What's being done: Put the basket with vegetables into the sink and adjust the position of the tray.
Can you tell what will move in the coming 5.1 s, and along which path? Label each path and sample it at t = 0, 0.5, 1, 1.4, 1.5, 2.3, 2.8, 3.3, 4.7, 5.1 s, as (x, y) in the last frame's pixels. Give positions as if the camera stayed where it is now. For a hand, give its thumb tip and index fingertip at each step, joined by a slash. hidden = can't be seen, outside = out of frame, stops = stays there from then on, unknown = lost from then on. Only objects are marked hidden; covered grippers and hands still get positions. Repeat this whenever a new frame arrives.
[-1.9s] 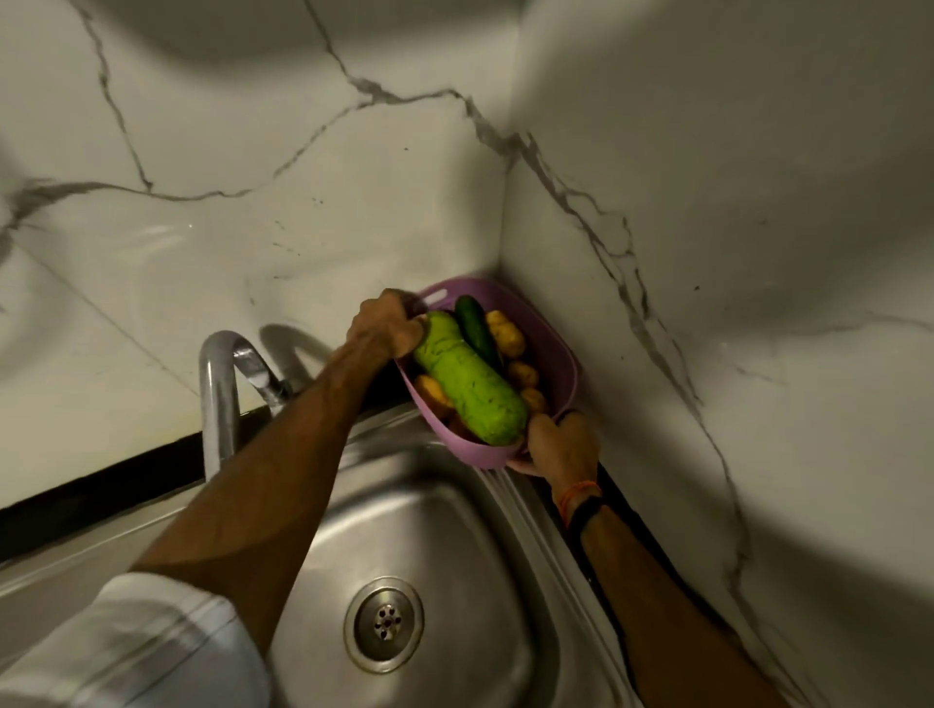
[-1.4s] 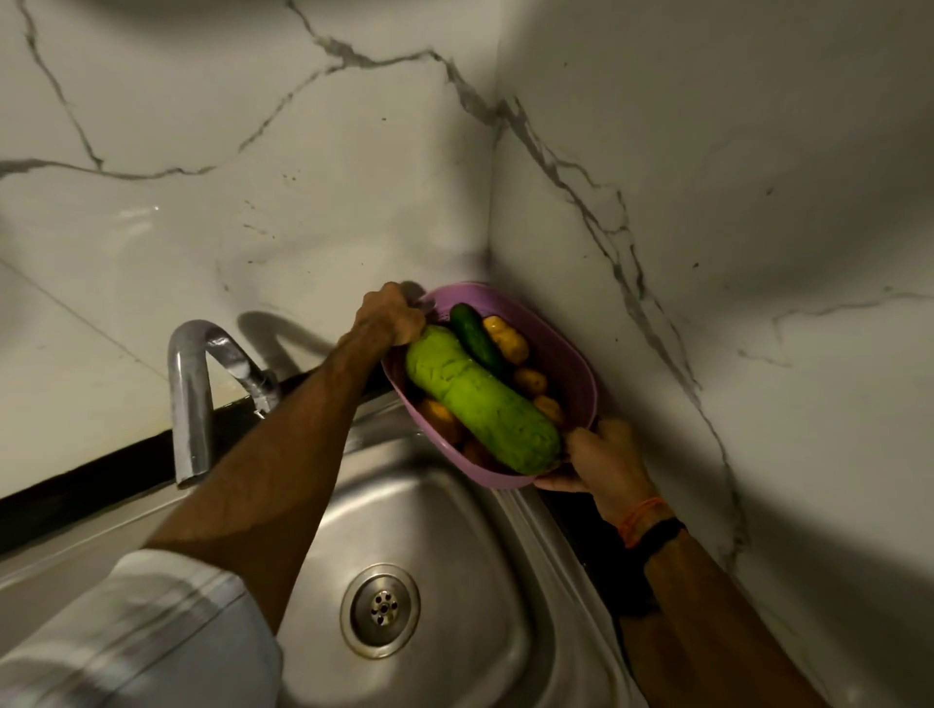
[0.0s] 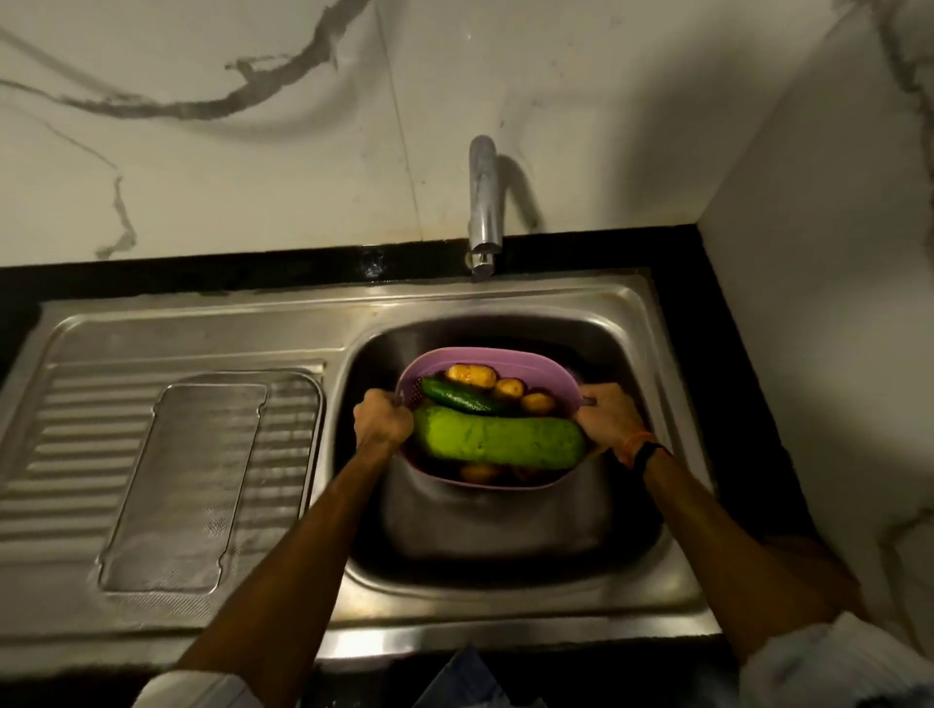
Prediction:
purple plastic basket of vegetables: (493, 418) (490, 407) (489, 393) stops
steel mesh tray: (201, 493) (201, 493) (201, 493) (201, 493) (201, 493) (201, 493) (196, 505) (146, 451) (180, 507) (167, 515)
light green bottle gourd: (499, 439) (496, 424) (498, 411) stops
left hand: (398, 414)/(399, 407) (406, 411)/(407, 402) (415, 400)/(414, 396) (421, 422)/(407, 416) (416, 425)/(398, 415) (121, 461)/(120, 448) (129, 482)/(101, 511) (53, 449)/(42, 440) (77, 552)/(88, 493) (60, 531)/(38, 510)
right hand: (577, 418)/(558, 410) (560, 391)/(550, 382) (554, 374)/(549, 370) (555, 395)/(562, 392) (563, 403)/(574, 391) (295, 474)/(311, 472) (232, 472)/(291, 479) (208, 423)/(250, 415) (258, 524)/(268, 490) (240, 503)/(264, 477)

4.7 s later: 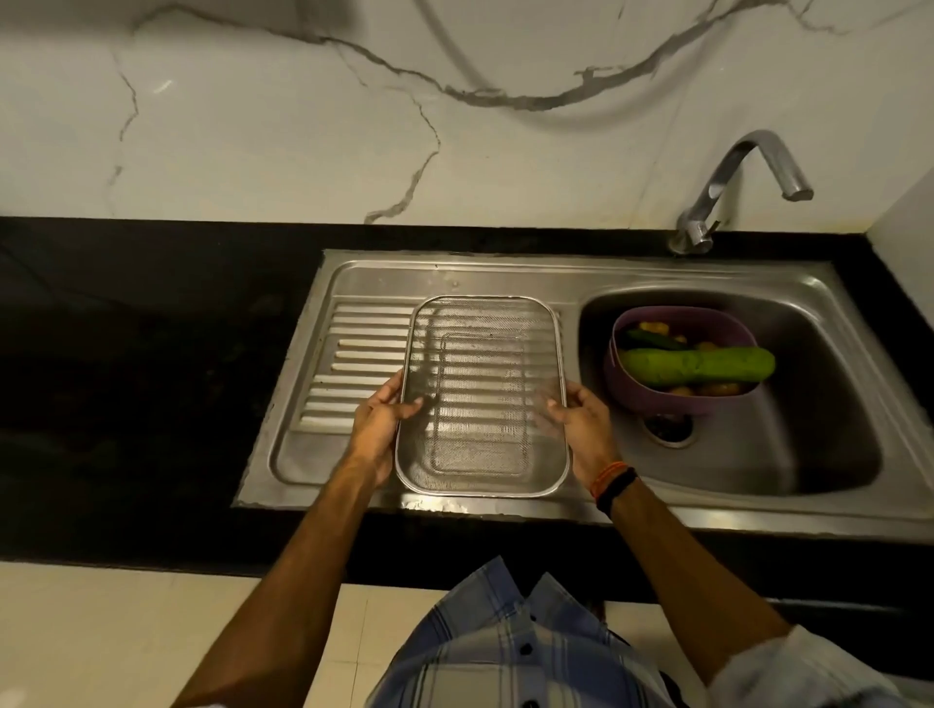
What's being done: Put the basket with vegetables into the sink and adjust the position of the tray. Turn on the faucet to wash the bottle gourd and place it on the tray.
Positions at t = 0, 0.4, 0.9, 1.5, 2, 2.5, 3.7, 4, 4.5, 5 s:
light green bottle gourd: (696, 366) (696, 366) (696, 366) (696, 366) (701, 362) (695, 368) (726, 330) (716, 332) (704, 344) (703, 356)
left hand: (423, 413)/(417, 375) (412, 394)/(408, 372) (540, 317)/(525, 292) (684, 339)/(652, 338) (709, 378)/(691, 345) (700, 386)/(691, 348) (734, 301)/(716, 284) (720, 297)/(709, 279) (717, 309)/(717, 287) (723, 322)/(715, 301)
right hand: (550, 414)/(549, 392) (548, 390)/(558, 376) (631, 329)/(643, 311) (740, 282)/(744, 267) (691, 255)/(698, 236) (696, 246)/(696, 227) (737, 281)/(727, 272) (721, 293)/(710, 278) (708, 288)/(706, 274) (706, 314)/(704, 290)

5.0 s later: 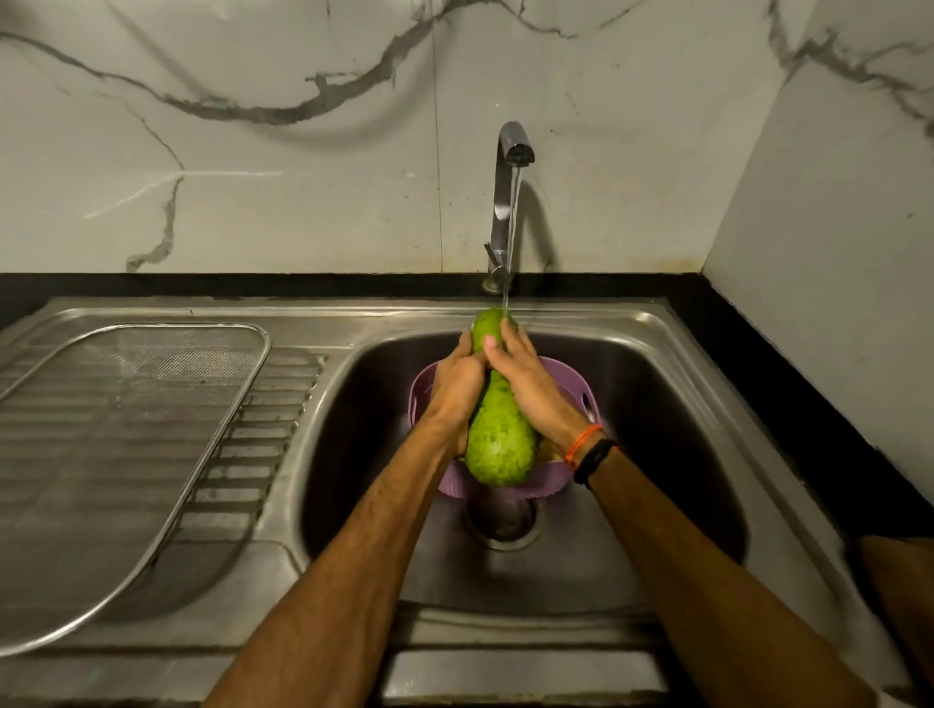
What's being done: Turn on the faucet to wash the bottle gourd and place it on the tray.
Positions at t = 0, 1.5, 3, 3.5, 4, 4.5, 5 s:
left hand: (505, 348)/(505, 327) (480, 348)/(479, 322) (495, 348)/(476, 317) (502, 360)/(485, 320) (478, 358)/(475, 323) (489, 348)/(469, 327) (496, 355)/(469, 327)

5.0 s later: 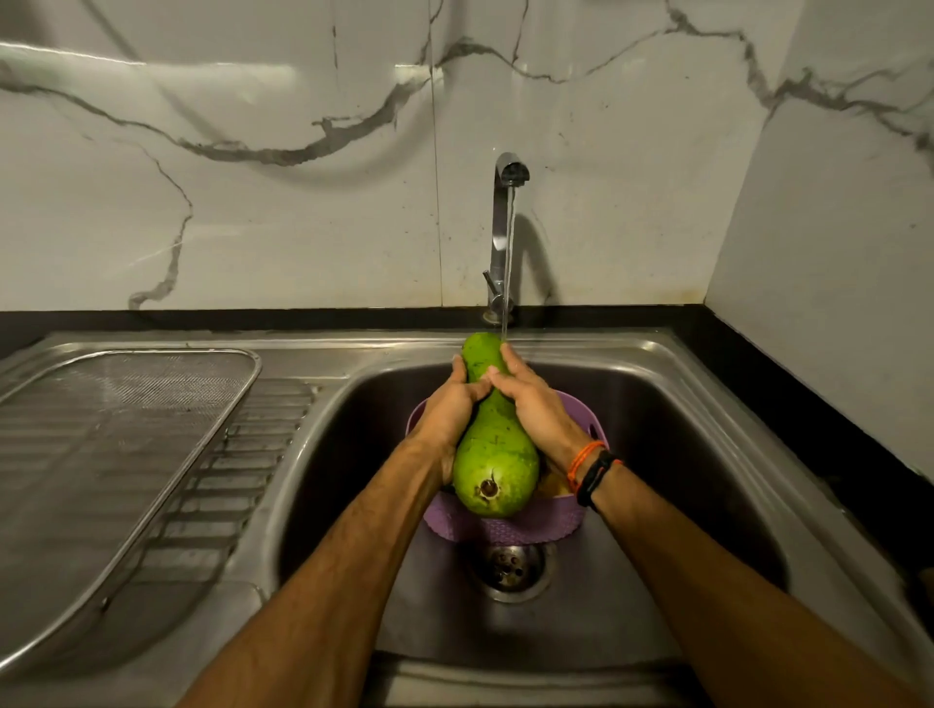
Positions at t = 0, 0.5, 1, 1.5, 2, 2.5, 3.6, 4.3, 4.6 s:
light green bottle gourd: (492, 423) (494, 421) (496, 431) (502, 436) (502, 414) (495, 427) (507, 451) (508, 450) (501, 445)
left hand: (497, 380)/(469, 354) (497, 380)/(481, 347) (502, 392)/(474, 355) (509, 397)/(482, 356) (484, 365)/(482, 375) (480, 371)/(458, 348) (498, 388)/(481, 358) (500, 386)/(487, 355) (473, 378)/(471, 350)
right hand: (486, 372)/(501, 344) (482, 361)/(507, 330) (479, 370)/(501, 340) (488, 368)/(513, 337) (492, 370)/(504, 345) (472, 358)/(490, 349) (474, 353)/(498, 341) (479, 346)/(503, 337) (471, 367)/(486, 349)

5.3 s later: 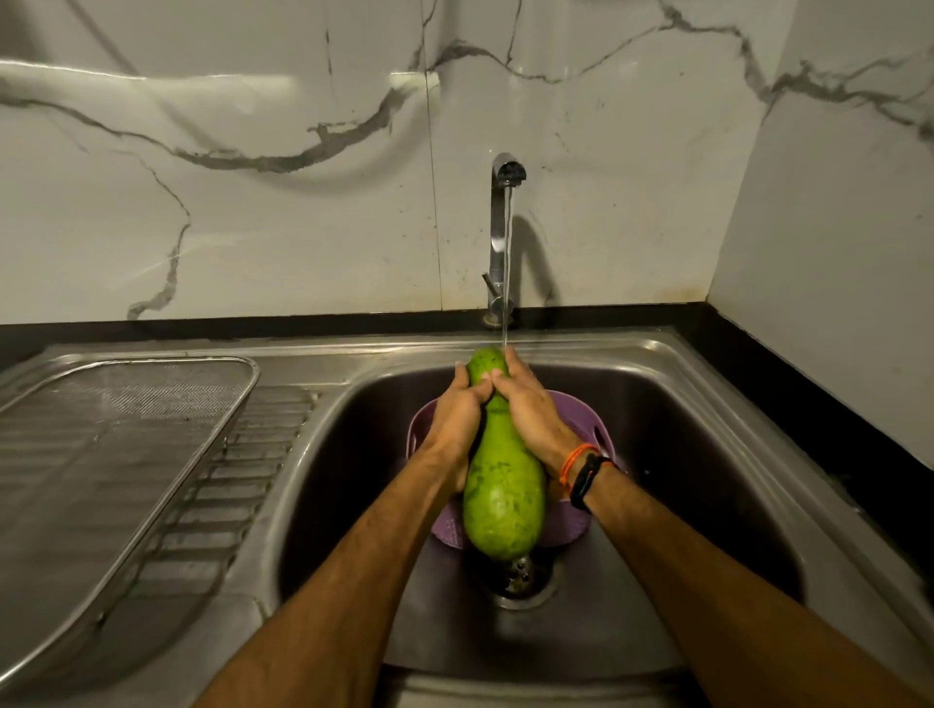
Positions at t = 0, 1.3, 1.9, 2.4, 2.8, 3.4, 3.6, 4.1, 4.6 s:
light green bottle gourd: (501, 453) (488, 441) stops
left hand: (495, 387)/(471, 364) (505, 415)/(499, 367) (535, 429)/(495, 362) (537, 433)/(495, 361) (535, 434)/(498, 363) (529, 432)/(501, 370) (531, 432)/(494, 361) (524, 433)/(491, 364) (530, 439)/(498, 367)
right hand: (489, 371)/(503, 347) (478, 358)/(498, 321) (459, 353)/(483, 313) (464, 354)/(484, 315) (464, 346)/(484, 311) (463, 356)/(484, 315) (468, 340)/(495, 303) (470, 342)/(493, 306) (472, 343)/(506, 312)

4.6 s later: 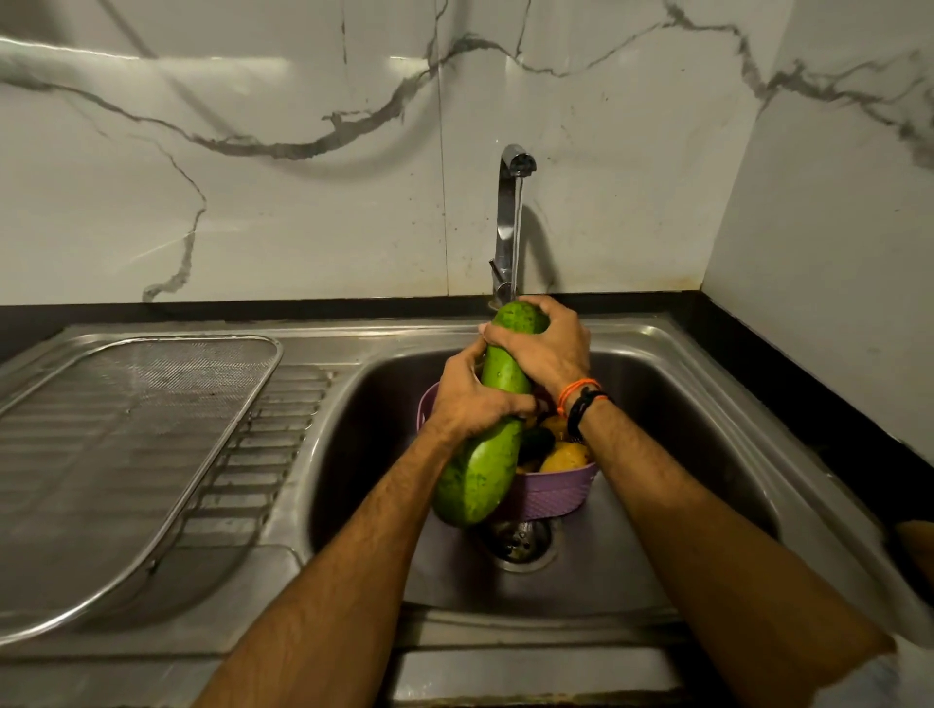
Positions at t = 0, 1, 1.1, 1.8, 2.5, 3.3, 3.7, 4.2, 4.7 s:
light green bottle gourd: (493, 416) (497, 379) (503, 384) (558, 369) (547, 376) (540, 386) (534, 359) (519, 361) (517, 367)
left hand: (535, 413)/(505, 348) (515, 406)/(484, 355) (510, 411)/(488, 354) (520, 366)/(464, 322) (529, 268)/(507, 291) (528, 280)/(512, 292) (569, 293)/(514, 244) (536, 275)/(497, 270) (544, 279)/(516, 277)
right hand: (482, 324)/(513, 297) (540, 368)/(522, 340) (544, 403)/(511, 358) (528, 385)/(551, 365) (508, 370)/(544, 362) (494, 379)/(534, 367) (505, 353)/(516, 356) (490, 368)/(508, 361) (485, 377)/(509, 371)

